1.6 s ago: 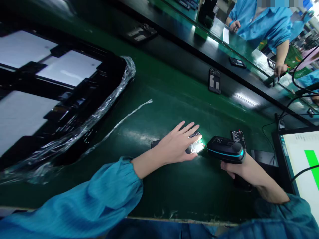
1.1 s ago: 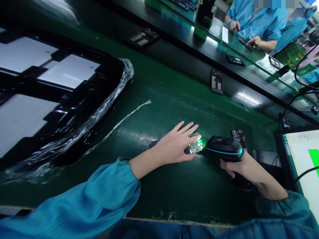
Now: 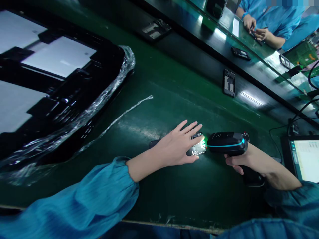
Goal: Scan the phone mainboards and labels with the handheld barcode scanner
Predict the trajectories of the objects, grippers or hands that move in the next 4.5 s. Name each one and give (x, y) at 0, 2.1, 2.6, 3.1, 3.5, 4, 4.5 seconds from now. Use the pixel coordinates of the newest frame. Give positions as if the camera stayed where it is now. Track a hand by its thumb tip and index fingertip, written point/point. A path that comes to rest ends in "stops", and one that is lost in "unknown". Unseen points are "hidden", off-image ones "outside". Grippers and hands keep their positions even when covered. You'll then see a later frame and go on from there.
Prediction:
black handheld barcode scanner: (228, 143) (213, 159) (221, 165) (213, 165) (207, 164) stops
open phone with exposed mainboard: (189, 146) (199, 196) (203, 221) outside stops
flat silver phone battery: (61, 57) (61, 57) (61, 57) (61, 44) (79, 43) (159, 136) (158, 136)
left hand: (198, 157)/(204, 137) (190, 164)/(194, 149) unknown
right hand: (229, 165)/(227, 161) (205, 177)/(204, 167) (211, 181)/(204, 171) unknown

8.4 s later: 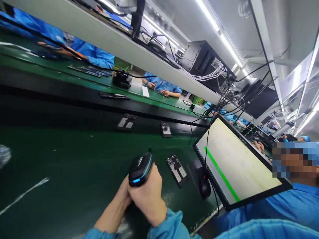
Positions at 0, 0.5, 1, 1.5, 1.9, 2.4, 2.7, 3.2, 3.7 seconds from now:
black handheld barcode scanner: hidden (146, 186) (143, 192) (140, 198) (140, 200) (140, 202) (139, 204) (122, 222) (116, 231)
open phone with exposed mainboard: hidden (131, 169) (120, 189) (119, 185) (118, 180) (119, 181) (117, 183) (118, 180) (122, 183)
flat silver phone battery: hidden hidden (120, 168) (117, 171) (117, 171) (116, 174) (115, 172) (115, 171) (120, 174)

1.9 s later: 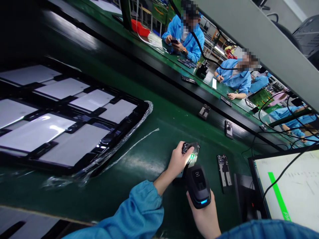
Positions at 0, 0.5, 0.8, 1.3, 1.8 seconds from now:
black handheld barcode scanner: (198, 186) (202, 192) (201, 193) (186, 196) (182, 199)
right hand: (190, 191)/(192, 186) (192, 196)/(194, 194) (191, 197)/(193, 195) (191, 205)/(190, 175) (195, 192)/(186, 178)

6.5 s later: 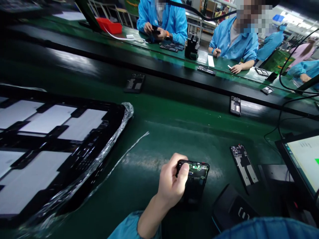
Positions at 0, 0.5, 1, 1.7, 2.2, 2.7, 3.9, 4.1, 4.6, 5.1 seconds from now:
black handheld barcode scanner: hidden (244, 100) (230, 124) (223, 188) (219, 183) (219, 184) (222, 187) (223, 188) (216, 188) (208, 180)
open phone with exposed mainboard: (193, 183) (194, 172) (181, 180) (164, 193) (163, 194) (163, 193) (167, 194) (167, 194) (165, 194) (159, 201)
open phone with exposed mainboard: (235, 105) (244, 100) (225, 121) (199, 154) stops
left hand: (187, 162)/(188, 167) (191, 153)/(192, 160) unknown

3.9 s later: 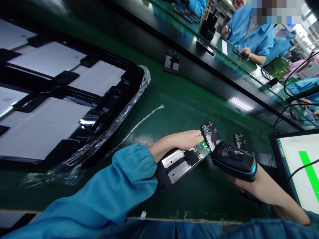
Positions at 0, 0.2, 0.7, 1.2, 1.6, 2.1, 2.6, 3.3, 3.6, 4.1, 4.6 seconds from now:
black handheld barcode scanner: (234, 161) (234, 162) (232, 161) (228, 154) (229, 154) (231, 156) (230, 158) (208, 150) (209, 152) (211, 154) (195, 147)
open phone with exposed mainboard: (182, 163) (182, 163) (181, 163) (180, 168) (181, 168) (182, 168) (180, 167) (172, 161) (172, 162) (173, 162) (165, 168)
left hand: (194, 140)/(195, 143) (192, 142)/(195, 143) (199, 137)/(195, 143) (195, 140)/(191, 145) (195, 140)/(191, 144) (195, 140)/(191, 145) (192, 141)/(189, 146) (177, 165)/(182, 145) (178, 167)/(183, 144) (179, 165)/(183, 144) (181, 164)/(183, 150)
right hand: (228, 178)/(229, 162) (228, 177)/(230, 163) (228, 178)/(232, 183) (224, 174)/(226, 173) (225, 174)/(226, 172) (227, 177)/(227, 175) (226, 179)/(229, 182) (205, 164)/(211, 170) (205, 166)/(211, 171) (206, 170)/(209, 171) (189, 164)/(203, 178)

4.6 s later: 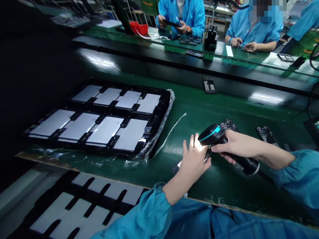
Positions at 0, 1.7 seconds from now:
black handheld barcode scanner: (213, 135) (220, 146)
open phone with exposed mainboard: (194, 159) (209, 169)
flat silver phone battery: (149, 103) (168, 124)
left hand: (207, 158)/(206, 146) (159, 111)/(155, 106)
right hand: (211, 149)/(224, 158) (215, 160)/(212, 153)

